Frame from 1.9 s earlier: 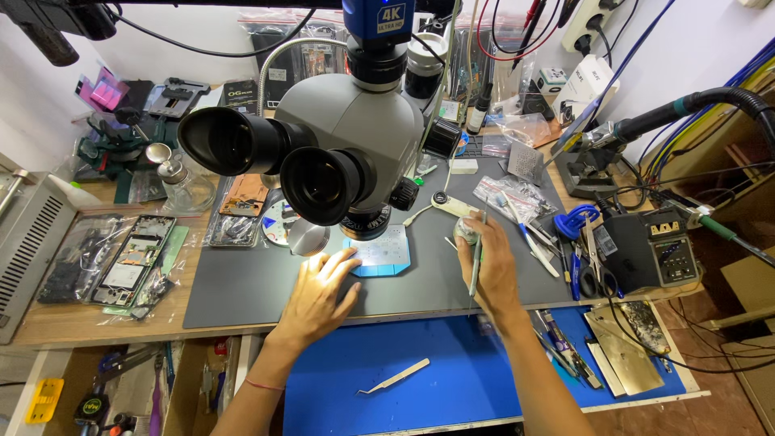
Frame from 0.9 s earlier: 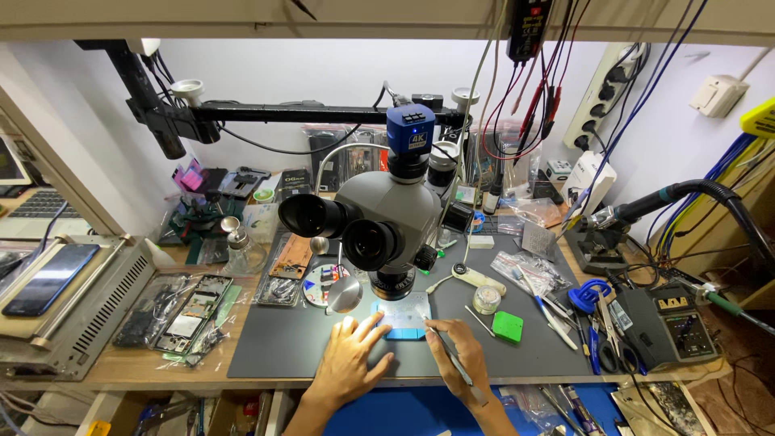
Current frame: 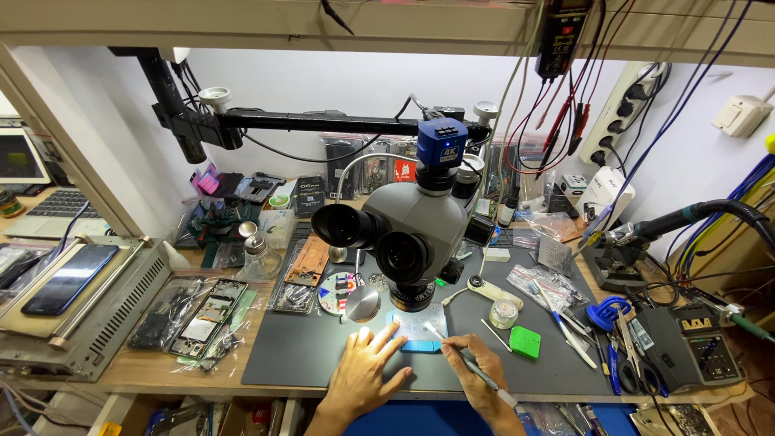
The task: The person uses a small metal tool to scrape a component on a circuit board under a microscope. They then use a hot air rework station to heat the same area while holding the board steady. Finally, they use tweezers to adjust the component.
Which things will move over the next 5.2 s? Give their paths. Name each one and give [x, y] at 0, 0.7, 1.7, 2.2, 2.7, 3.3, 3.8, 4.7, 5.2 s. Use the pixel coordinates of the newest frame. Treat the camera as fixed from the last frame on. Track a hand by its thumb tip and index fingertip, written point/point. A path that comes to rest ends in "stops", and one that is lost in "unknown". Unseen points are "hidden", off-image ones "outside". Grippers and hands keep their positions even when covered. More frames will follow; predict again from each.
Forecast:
metal scalpel: [477, 371] [499, 345] [471, 333] [457, 320] [455, 318] [458, 317] [464, 317] [454, 310] [450, 310]
right hand: [445, 350]/[442, 346] [474, 332]/[468, 334] [440, 329]/[441, 325] [430, 320]/[430, 320] [430, 320]/[430, 320] [436, 322]/[436, 319] [440, 321]/[438, 319] [427, 321]/[428, 320] [427, 321]/[430, 324]

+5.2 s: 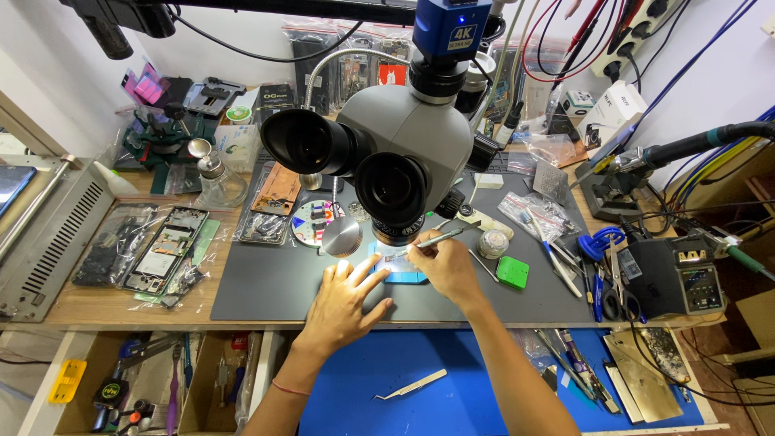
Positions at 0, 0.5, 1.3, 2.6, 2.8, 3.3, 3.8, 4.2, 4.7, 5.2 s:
metal scalpel: [436, 240] [438, 239] [440, 243] [452, 250] [451, 250] [441, 244] [447, 243] [440, 246] [438, 249] [477, 255]
right hand: [411, 252]/[414, 254] [415, 251]/[417, 251] [414, 254]/[414, 253] [424, 256]/[423, 252] [421, 253]/[419, 251] [417, 252]/[417, 249] [419, 252]/[420, 250] [414, 253]/[415, 251] [417, 252]/[416, 254] [449, 250]/[442, 246]

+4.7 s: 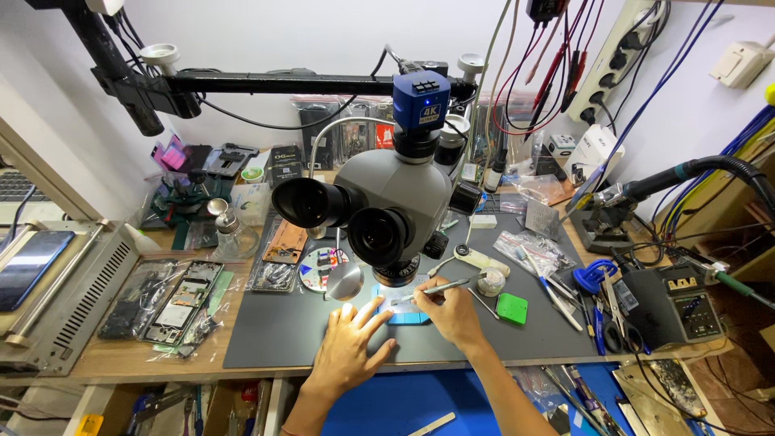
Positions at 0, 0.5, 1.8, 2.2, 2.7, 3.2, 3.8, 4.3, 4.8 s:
metal scalpel: [438, 289] [475, 294] [463, 303] [452, 290] [438, 285] [442, 283] [453, 281] [456, 300] [455, 301]
right hand: [418, 293]/[417, 295] [448, 290]/[441, 287] [429, 303]/[419, 291] [411, 295]/[409, 297] [408, 293]/[405, 301] [411, 294]/[414, 302] [420, 290]/[418, 299] [421, 302]/[412, 303] [423, 303]/[406, 304]

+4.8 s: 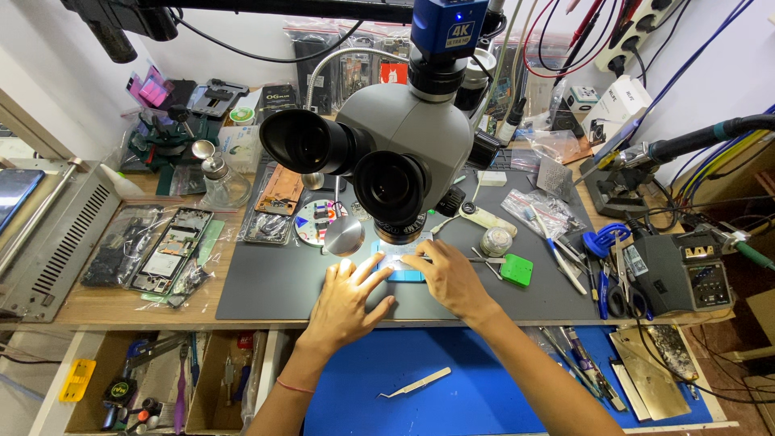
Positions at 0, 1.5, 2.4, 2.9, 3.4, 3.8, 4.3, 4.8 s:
metal scalpel: [455, 260] [454, 254] [451, 249] [446, 247] [440, 245] stops

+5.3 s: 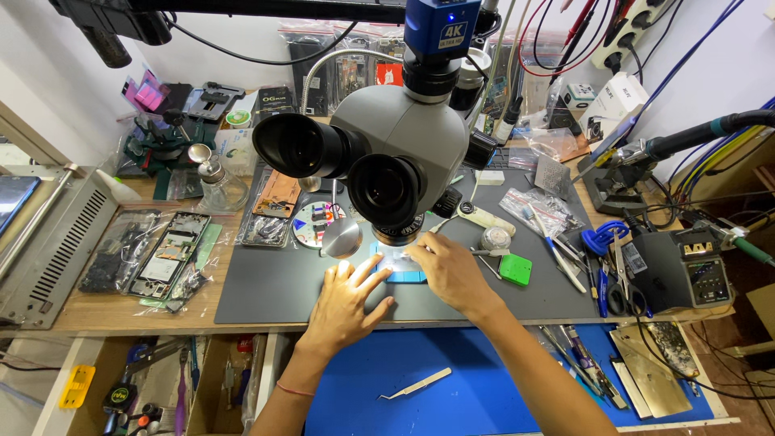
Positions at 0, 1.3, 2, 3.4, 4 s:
metal scalpel: [458, 252] [441, 246] [440, 247] [453, 244] [435, 247]

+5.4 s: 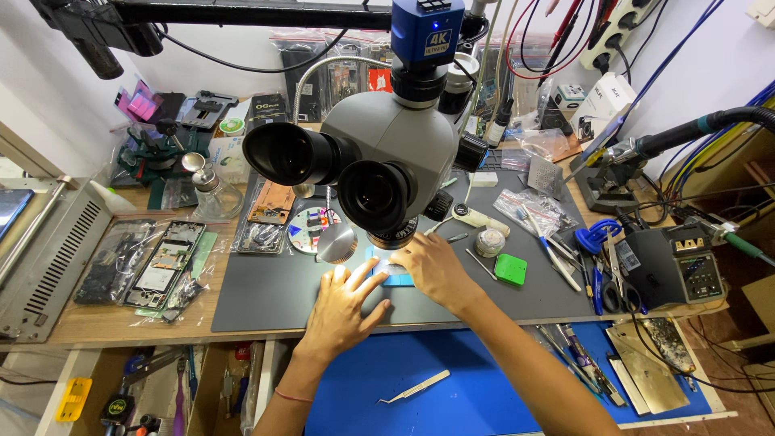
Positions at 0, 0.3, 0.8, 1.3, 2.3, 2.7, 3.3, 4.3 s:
metal scalpel: [430, 248] [429, 248] [433, 248] [436, 247] [514, 291] [533, 298] hidden [523, 249]
left hand: [387, 301]/[386, 277] [388, 301]/[386, 276] [388, 301]/[386, 277] [388, 301]/[386, 276] [387, 297]/[385, 275] [389, 282]/[384, 276] [386, 283]/[383, 275] [377, 283]/[368, 294]
right hand: [404, 257]/[399, 266] [402, 257]/[399, 266] [405, 258]/[401, 265] [412, 257]/[408, 267] [487, 286]/[480, 280] [504, 288]/[498, 283] [483, 247]/[499, 222] [566, 289]/[566, 278]

